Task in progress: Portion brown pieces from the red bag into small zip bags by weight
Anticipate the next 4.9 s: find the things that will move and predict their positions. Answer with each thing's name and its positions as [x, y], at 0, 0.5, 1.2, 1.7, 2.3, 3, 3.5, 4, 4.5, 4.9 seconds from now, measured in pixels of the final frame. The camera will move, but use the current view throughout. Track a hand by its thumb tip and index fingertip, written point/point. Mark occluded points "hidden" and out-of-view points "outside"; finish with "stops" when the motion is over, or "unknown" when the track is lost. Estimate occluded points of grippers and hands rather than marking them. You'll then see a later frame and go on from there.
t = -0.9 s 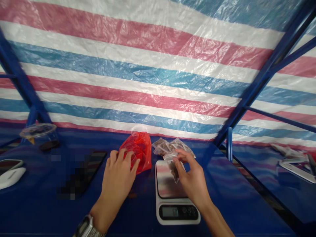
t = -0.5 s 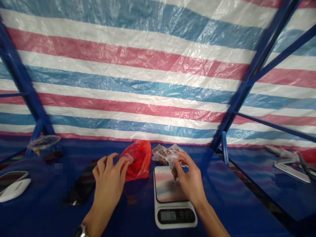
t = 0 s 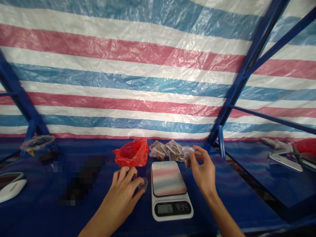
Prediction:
red plastic bag: [132, 153] [136, 154] [126, 161] [128, 164] [125, 164] [127, 165] [128, 163] stops
zip bag filled with brown pieces: [188, 157] [163, 152] hidden hidden hidden hidden hidden hidden hidden hidden
empty clear zip bags: hidden hidden hidden hidden hidden [120, 158] [126, 161] [131, 158] [129, 158] [174, 150]
left hand: [140, 185]/[143, 185] [123, 168]/[135, 163] [116, 173]/[122, 170] [120, 178]/[125, 165] unknown
right hand: [191, 151]/[193, 147] [164, 144]/[165, 139] [135, 159]/[129, 155] [135, 158]/[127, 159] [130, 163]/[123, 148] [131, 154]/[121, 145] [137, 156]/[131, 140] [140, 154]/[136, 142] [136, 153]/[133, 143] [180, 148]/[182, 141]

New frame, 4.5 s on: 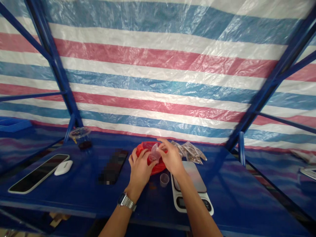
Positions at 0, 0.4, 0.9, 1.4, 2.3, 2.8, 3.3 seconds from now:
empty clear zip bags: [156, 153] [194, 150] [213, 171] stops
small clear zip bag: hidden hidden hidden [204, 142] [162, 145] [160, 146] [158, 147]
left hand: [154, 161]/[151, 152] [151, 156]/[148, 147] [147, 153]/[147, 150] [170, 150]/[172, 152] [160, 143]/[160, 149] [154, 149]/[153, 138] [157, 154]/[154, 141]
right hand: [159, 149]/[156, 140] [199, 150]/[201, 144] [196, 150]/[197, 149] [201, 141]/[197, 144] [170, 142]/[169, 146] [163, 144]/[164, 143] [159, 149]/[158, 144]

